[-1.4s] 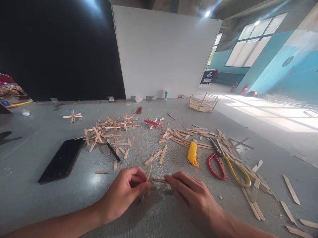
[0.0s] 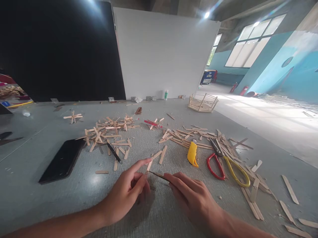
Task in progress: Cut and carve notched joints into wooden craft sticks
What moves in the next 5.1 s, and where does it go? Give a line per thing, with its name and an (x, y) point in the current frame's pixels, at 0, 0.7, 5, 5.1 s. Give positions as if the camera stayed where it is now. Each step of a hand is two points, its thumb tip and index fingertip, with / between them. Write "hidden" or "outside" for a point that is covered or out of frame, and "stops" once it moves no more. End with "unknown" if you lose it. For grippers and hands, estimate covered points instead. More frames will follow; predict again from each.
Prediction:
marked wooden craft stick: (147, 173) (143, 172) hidden (153, 187)
slim gold craft knife: (166, 178) (178, 174) (174, 168) (181, 163)
right hand: (173, 186)/(164, 177) (187, 181)/(179, 172) (180, 175)/(171, 169) (184, 172)/(176, 162)

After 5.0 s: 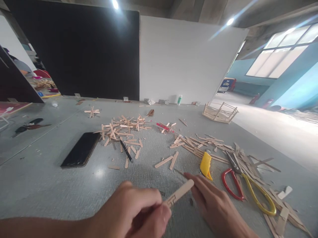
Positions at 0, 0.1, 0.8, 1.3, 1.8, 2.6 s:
marked wooden craft stick: hidden (168, 192) (161, 190) stops
slim gold craft knife: (187, 177) (195, 173) (176, 197) (176, 197) (176, 198) (173, 197)
right hand: (193, 186)/(183, 177) (199, 183)/(190, 171) (193, 211)/(178, 193) (191, 209)/(178, 192) (197, 209)/(178, 193) (190, 206)/(176, 196)

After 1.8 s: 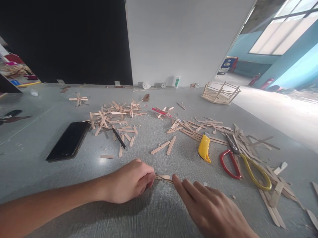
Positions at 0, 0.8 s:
right hand: (195, 193)/(175, 178) (188, 189)/(173, 180)

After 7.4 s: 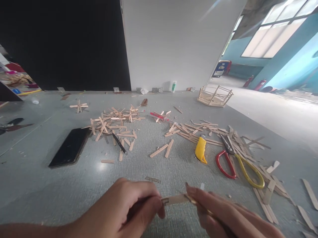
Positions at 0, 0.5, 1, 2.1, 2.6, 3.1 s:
slim gold craft knife: hidden (175, 182) (172, 182) (166, 182) (171, 181) hidden

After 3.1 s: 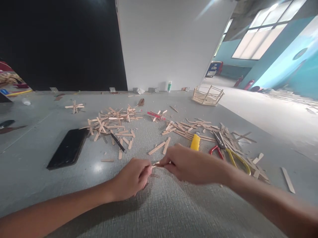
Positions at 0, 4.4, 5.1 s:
marked wooden craft stick: (153, 167) (152, 165) (157, 171)
left hand: (152, 169)/(145, 181) (153, 169)/(144, 179) (159, 173)/(154, 186)

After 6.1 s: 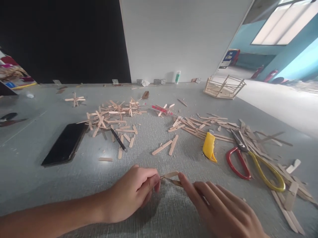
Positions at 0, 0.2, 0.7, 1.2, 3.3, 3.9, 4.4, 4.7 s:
marked wooden craft stick: (163, 176) (163, 177) (163, 179) (163, 179) (162, 174) (164, 183) (162, 168) (156, 168)
slim gold craft knife: (180, 184) (180, 185) (180, 185) (179, 186) (198, 180) (209, 178) (193, 183) (185, 186)
left hand: (163, 174)/(155, 195) (161, 176)/(154, 196) (161, 181)/(153, 199) (163, 183)/(147, 198) (158, 170)/(151, 195) (162, 174)/(151, 202) (156, 167)/(152, 188) (153, 172)/(145, 189)
right hand: (204, 200)/(182, 177) (207, 203)/(184, 180) (202, 203)/(184, 178) (201, 199)/(183, 184) (216, 190)/(207, 172) (216, 171)/(210, 166) unknown

